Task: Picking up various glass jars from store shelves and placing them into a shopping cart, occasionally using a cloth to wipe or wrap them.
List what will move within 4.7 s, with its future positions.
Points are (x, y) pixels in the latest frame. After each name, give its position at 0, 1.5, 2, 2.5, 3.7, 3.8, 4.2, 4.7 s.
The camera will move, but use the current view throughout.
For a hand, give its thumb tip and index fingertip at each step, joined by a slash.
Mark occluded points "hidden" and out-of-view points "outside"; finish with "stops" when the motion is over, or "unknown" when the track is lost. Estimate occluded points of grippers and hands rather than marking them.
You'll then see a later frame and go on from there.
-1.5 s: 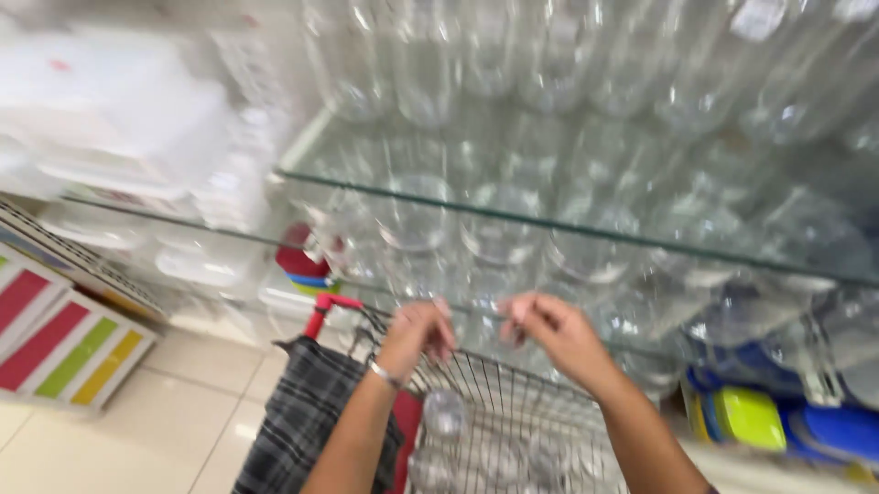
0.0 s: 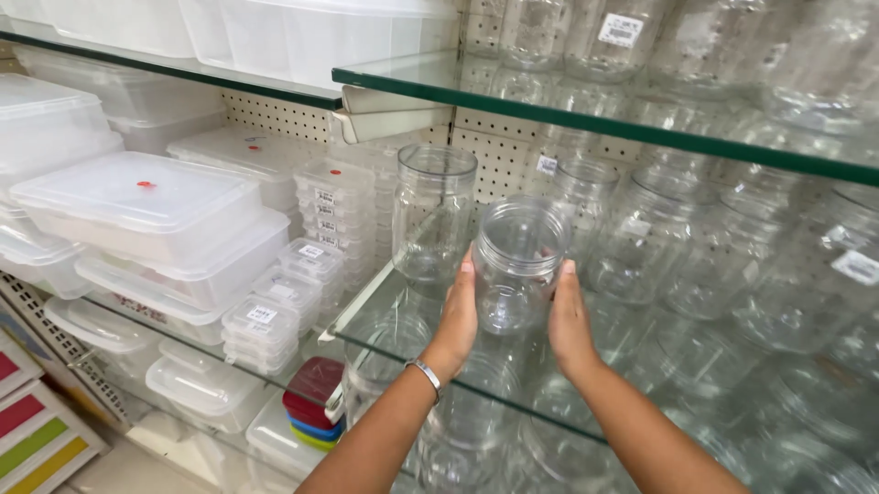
clear round jar: (516, 268) outside outside hidden hidden hidden hidden hidden
clear round jar: (433, 215) (433, 215) (433, 215) (433, 215) (456, 234) (463, 237) (509, 285) outside
left hand: (466, 264)/(473, 248) outside outside outside (392, 236)/(407, 226) (405, 236)/(414, 226) (450, 314)/(460, 272) outside
right hand: (571, 266)/(545, 253) outside outside outside (515, 252)/(507, 236) (502, 250)/(498, 236) (551, 341)/(555, 302) outside

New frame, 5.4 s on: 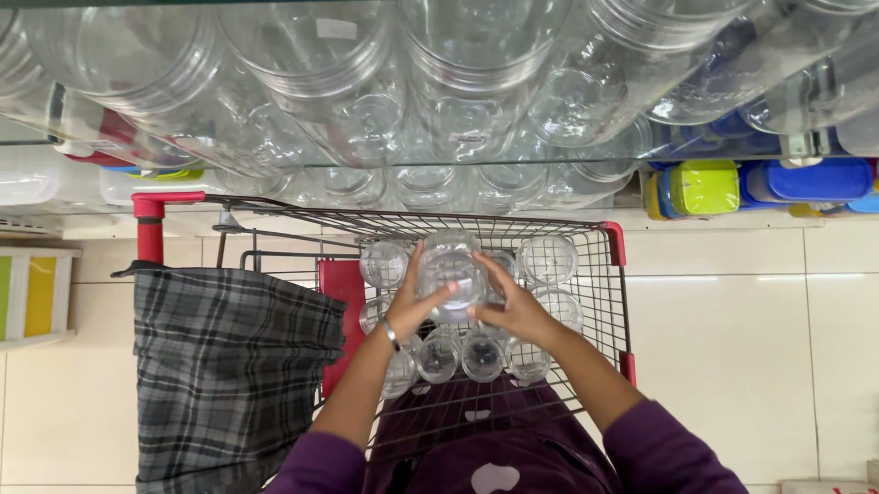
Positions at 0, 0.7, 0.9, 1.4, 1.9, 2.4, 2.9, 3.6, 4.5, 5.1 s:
clear round jar: (452, 274) (450, 271) (439, 268) (422, 263) (443, 270) (454, 260) (442, 259) stops
gray plaid cloth: (227, 377) (227, 377) (227, 377) (227, 377) (227, 377) (227, 377) (227, 377) (193, 389) (472, 309) (496, 289)
clear jar with price sticker: (380, 316) (380, 316) (380, 316) (380, 316) (380, 316) (380, 316) (380, 316) hidden hidden (401, 303)
left hand: (455, 289)/(420, 240) (451, 258)/(428, 245) (432, 259)/(421, 245) (412, 257)/(404, 239) (447, 262)/(432, 244) (452, 260)/(429, 244) (424, 306)/(421, 282) (221, 352)/(207, 329) (399, 314)/(382, 284) (412, 327)/(373, 287)
right hand: (467, 311)/(472, 253) (470, 274)/(475, 243) (502, 250)/(487, 249) (461, 301)/(470, 280) (475, 322)/(466, 301) (483, 304)/(481, 292) (478, 315)/(476, 302) (339, 317)/(324, 298) (556, 301)/(531, 295) (541, 297)/(506, 295)

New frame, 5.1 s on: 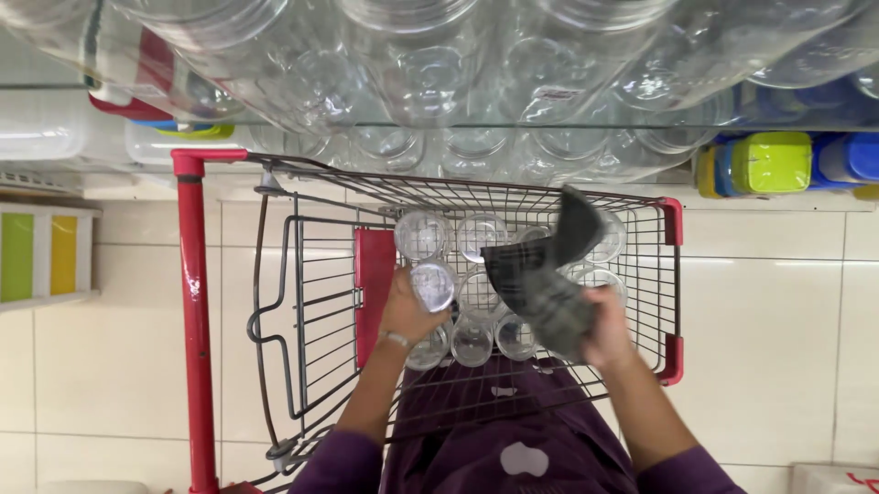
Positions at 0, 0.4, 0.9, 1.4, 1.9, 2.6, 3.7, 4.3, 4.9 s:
gray plaid cloth: (549, 281) (491, 336) (534, 311) (543, 333) (568, 349) (551, 326) (577, 398) (574, 378) (562, 380)
clear jar with price sticker: (431, 288) (440, 323) (489, 351) (516, 384) (523, 383) (530, 396) (506, 352) (499, 350) (500, 343)
left hand: (445, 314)/(404, 272) (417, 326)/(410, 270) (480, 303)/(464, 270) (546, 401)/(461, 316) (552, 398)/(476, 328) (518, 408)/(539, 340) (478, 362)/(445, 288) (470, 337)/(464, 293) (503, 367)/(443, 291)
right hand: (589, 289)/(548, 284) (460, 332)/(444, 298) (507, 373)/(511, 310) (535, 351)/(534, 316) (542, 328)/(544, 298) (574, 349)/(564, 318) (574, 343)/(552, 285) (557, 322)/(539, 268) (572, 340)/(528, 297)

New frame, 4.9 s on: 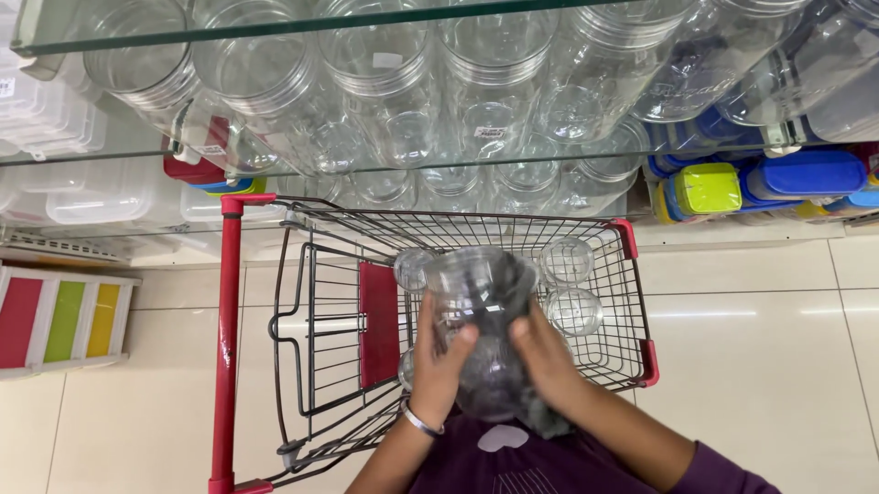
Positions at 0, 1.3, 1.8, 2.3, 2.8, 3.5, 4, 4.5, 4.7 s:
gray plaid cloth: (522, 343) (484, 316) (536, 409) (531, 396) (606, 336) (625, 346) (608, 310) stops
clear jar with price sticker: (481, 333) (440, 317) (507, 336) (498, 313) (511, 312) (575, 321) (543, 150) outside outside
left hand: (475, 336)/(430, 286) (421, 316)/(400, 273) (535, 404)/(464, 343) (529, 373)/(449, 304) (528, 336)/(470, 273) (581, 318)/(547, 285) (513, 231)/(457, 118) outside outside
right hand: (528, 311)/(500, 291) (471, 380)/(478, 314) (539, 322)/(511, 317) (535, 302)/(510, 305) (639, 276)/(649, 278) (630, 307)/(625, 303) (521, 257)/(593, 121) outside outside

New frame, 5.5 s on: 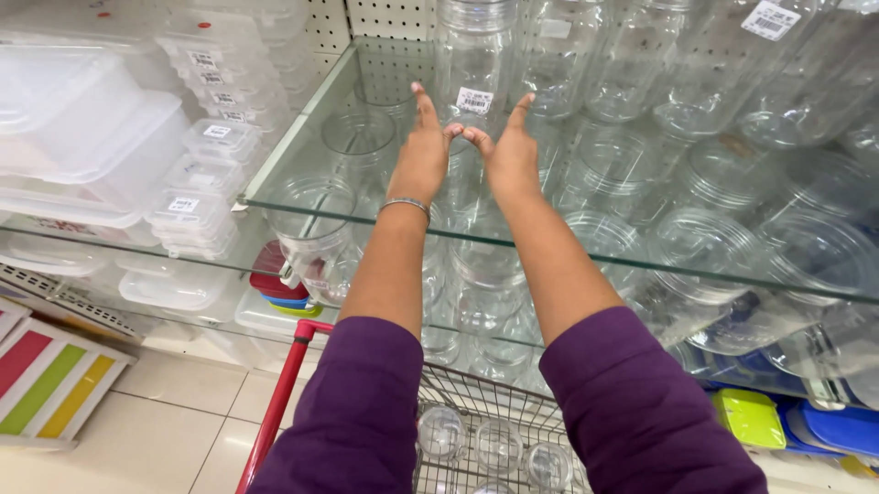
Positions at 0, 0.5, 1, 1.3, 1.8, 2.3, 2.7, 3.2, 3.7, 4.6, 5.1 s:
gray plaid cloth: outside outside outside outside outside outside (587, 493) (579, 469) (609, 474) outside (561, 463)
wide clear jar: hidden hidden outside (490, 481) (493, 473) outside outside outside outside outside outside
left hand: (452, 128)/(411, 83) (503, 379)/(498, 345) outside/(463, 487) outside/(467, 463) outside/(466, 452) (469, 455)/(476, 437) (492, 473)/(460, 448) (473, 468)/(502, 450) outside outside/(487, 463) outside/(513, 477)
right hand: (464, 133)/(535, 95) (509, 385)/(505, 363) outside/(520, 481) (505, 482)/(527, 463) (561, 474)/(555, 476) outside outside outside outside/(571, 484) outside (586, 484)/(547, 490)

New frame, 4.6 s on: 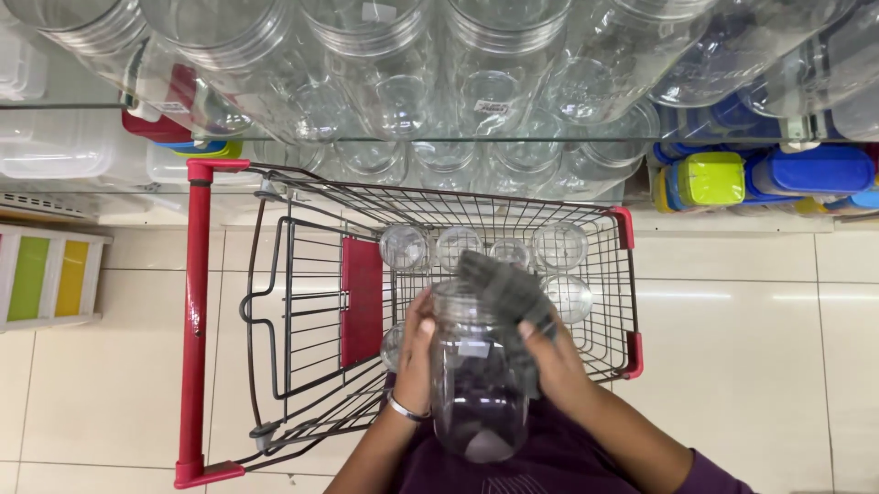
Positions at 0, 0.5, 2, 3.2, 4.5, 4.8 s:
gray plaid cloth: (511, 302) (488, 272) (593, 321) (605, 282) stops
wide clear jar: (478, 370) (484, 381) (494, 295) outside outside hidden
left hand: (427, 319)/(431, 288) (444, 392)/(444, 295) (483, 290)/(452, 252) (455, 39)/outside outside (426, 167)/(418, 142)
right hand: (532, 315)/(505, 300) (525, 286)/(493, 299) (633, 280)/(625, 279) (433, 68)/outside outside (443, 190)/(447, 139)

